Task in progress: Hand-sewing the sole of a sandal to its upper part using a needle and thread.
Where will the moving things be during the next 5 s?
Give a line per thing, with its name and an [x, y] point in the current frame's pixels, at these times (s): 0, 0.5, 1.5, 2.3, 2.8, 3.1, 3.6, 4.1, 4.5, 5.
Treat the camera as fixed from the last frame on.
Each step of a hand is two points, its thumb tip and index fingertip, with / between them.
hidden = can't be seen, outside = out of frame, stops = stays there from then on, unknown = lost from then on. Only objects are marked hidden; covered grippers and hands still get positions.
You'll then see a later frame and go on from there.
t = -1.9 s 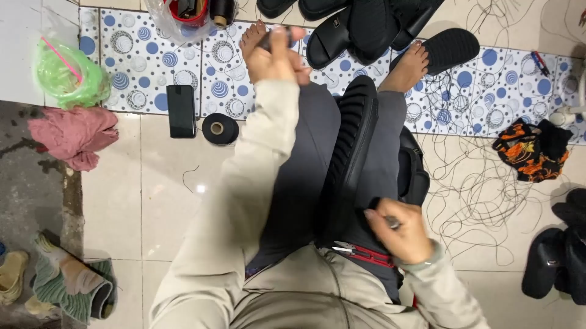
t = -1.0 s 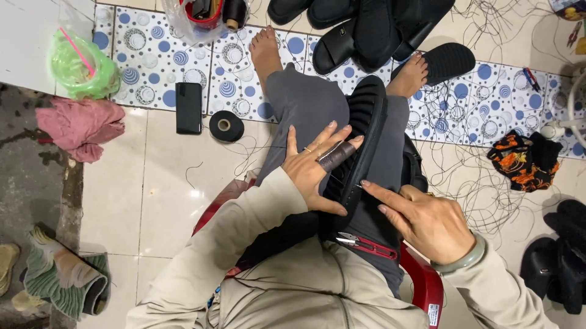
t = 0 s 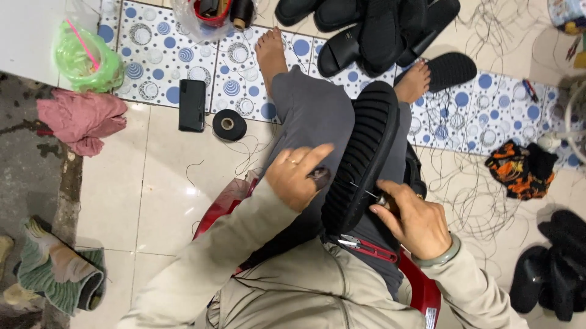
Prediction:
wooden-handled sewing awl: [385, 200] [382, 201] [379, 208] [433, 204] [466, 196] [398, 203] [395, 201] [384, 188] [388, 193] [378, 190]
black sewing thread: [256, 155] [351, 182] [306, 180] [345, 123] [309, 151] [271, 147] [271, 147] hidden hidden hidden
left hand: [333, 173]/[325, 173] [344, 203]/[336, 201] [351, 227]/[347, 180] [326, 45]/[343, 47] [236, 100]/[217, 98] [355, 214]/[368, 142] [358, 215]/[372, 144] [359, 208]/[374, 142] [360, 214]/[376, 147] [358, 210]/[371, 143]
right hand: [376, 210]/[379, 185] [374, 200]/[370, 170] [370, 206]/[377, 208] [444, 194]/[435, 210] [459, 195]/[465, 174] [393, 210]/[380, 182] [389, 208]/[378, 181] [373, 199]/[376, 185] [384, 201]/[373, 170] [371, 194]/[367, 163]

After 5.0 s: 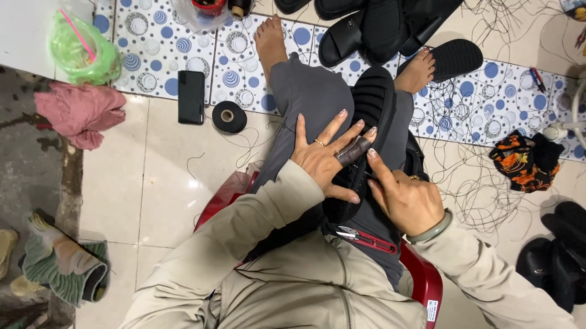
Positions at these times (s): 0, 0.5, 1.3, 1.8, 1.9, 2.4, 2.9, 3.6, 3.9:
black sandal with ribbed sole: [366, 142] [367, 145] [372, 145] [367, 146] [370, 146] [371, 162] [364, 167] stops
wooden-handled sewing awl: [380, 182] [388, 186] [394, 189] [432, 196] [412, 181] [442, 268] [429, 240] [436, 227] [411, 279]
black sewing thread: hidden [353, 183] [301, 167] [307, 168] [301, 161] [313, 184] [315, 188] [395, 201] [387, 209]
left hand: [359, 202]/[373, 134] [352, 231]/[354, 226] [381, 194]/[359, 163] [366, 216]/[325, 209] [388, 211]/[344, 195] [367, 228]/[341, 220] [345, 238]/[364, 236] [311, 67]/[317, 89] [356, 200]/[306, 202]
right hand: [373, 186]/[369, 154] [377, 189]/[376, 155] [390, 194]/[379, 161] [426, 194]/[416, 201] [394, 186]/[396, 172] [433, 284]/[411, 258] [401, 235]/[397, 207] [410, 224]/[416, 212] [393, 271]/[390, 253]

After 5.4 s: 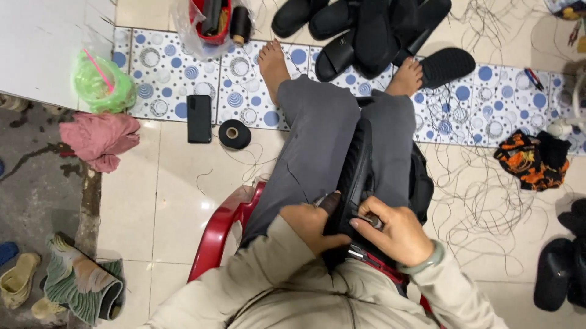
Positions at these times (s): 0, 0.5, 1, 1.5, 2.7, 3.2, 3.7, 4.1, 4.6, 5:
wooden-handled sewing awl: [372, 221] [391, 228] [388, 224] [384, 221] [372, 214] [427, 265] [379, 226] [384, 223] [391, 219] [397, 218]
black sewing thread: [298, 183] [253, 169] [253, 169] [253, 169] [279, 182] [298, 185] [290, 189] [369, 215] [335, 145] [301, 187]
left hand: [351, 242]/[338, 189] [340, 242]/[346, 166] [352, 242]/[356, 168] [352, 242]/[363, 167] [335, 218]/[335, 211] [358, 232]/[362, 203] [350, 248]/[344, 194] [328, 207]/[350, 197] [303, 56]/[319, 60] [302, 158]/[284, 136]
right hand: [354, 223]/[363, 222] [390, 236]/[375, 209] [388, 229]/[369, 206] [380, 227]/[369, 205] [369, 220]/[369, 190] [416, 263]/[424, 272] [370, 225]/[374, 227] [428, 227]/[423, 213] [372, 210]/[390, 223] [396, 225]/[381, 200]

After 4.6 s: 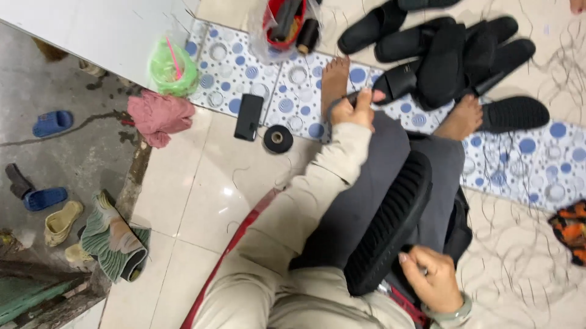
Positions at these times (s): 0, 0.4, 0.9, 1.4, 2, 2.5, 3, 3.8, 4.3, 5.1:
wooden-handled sewing awl: [421, 269] [430, 272] [425, 270] [421, 263] [422, 264] [421, 261] [477, 288] outside [428, 261] [433, 265]
black sewing thread: [380, 183] [334, 214] [311, 204] [311, 204] [319, 217] [386, 242] [433, 254] hidden hidden [320, 190]
left hand: [365, 90]/[379, 95] [342, 186]/[328, 160] [385, 272]/[405, 204] [385, 271]/[411, 206] [383, 276]/[350, 269] [373, 248]/[381, 218] [342, 237]/[354, 221] [371, 236]/[390, 232] [354, 66]/[363, 80] [391, 275]/[412, 202]
right hand: [403, 255]/[419, 273] [428, 278]/[417, 249] [423, 275]/[412, 246] [413, 268]/[410, 234] [409, 267]/[412, 230] [414, 268]/[417, 231] [456, 281]/[467, 305] outside [406, 245]/[422, 262] [431, 272]/[420, 242]

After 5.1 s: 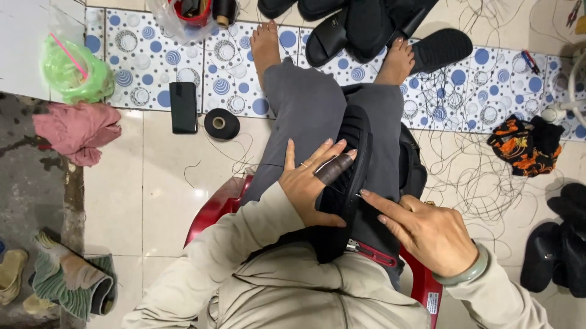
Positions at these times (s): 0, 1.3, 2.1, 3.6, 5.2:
black sandal with ribbed sole: [346, 183] [346, 181] [350, 173] [348, 141] [346, 183]
wooden-handled sewing awl: [385, 210] [381, 209] [439, 238] hidden [388, 207]
black sewing thread: [261, 164] [255, 175] [387, 207] hidden [269, 155]
left hand: [349, 230]/[353, 154] [329, 211]/[334, 192] [358, 210]/[351, 176] [304, 38]/[317, 54] [349, 231]/[357, 153]
right hand: [384, 217]/[369, 191] [368, 213]/[371, 177] [429, 240]/[423, 227] unknown

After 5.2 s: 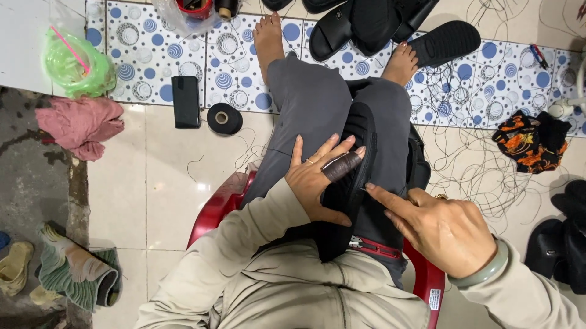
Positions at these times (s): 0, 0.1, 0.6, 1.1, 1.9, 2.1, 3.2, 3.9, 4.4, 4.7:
black sandal with ribbed sole: [350, 181] [350, 181] [346, 181] [345, 188] [352, 174] [352, 172] [356, 167] [350, 163] stops
wooden-handled sewing awl: [392, 207] [390, 206] [383, 198] [408, 214] [414, 203] [463, 227] hidden [388, 206] stops
black sewing thread: [275, 151] [275, 151] [275, 151] [274, 159] [274, 173] [291, 166] [402, 207] [332, 126] [302, 189] hidden
left hand: [352, 229]/[362, 152] [353, 229]/[365, 151] [353, 225]/[363, 151] [320, 207]/[315, 202] [365, 211]/[360, 156] [363, 206]/[359, 172] [353, 227]/[352, 165] [292, 8]/[311, 13] [319, 166]/[308, 109] [353, 213]/[359, 141]
right hand: [391, 214]/[372, 184] [391, 212]/[372, 184] [376, 207]/[375, 192] unknown

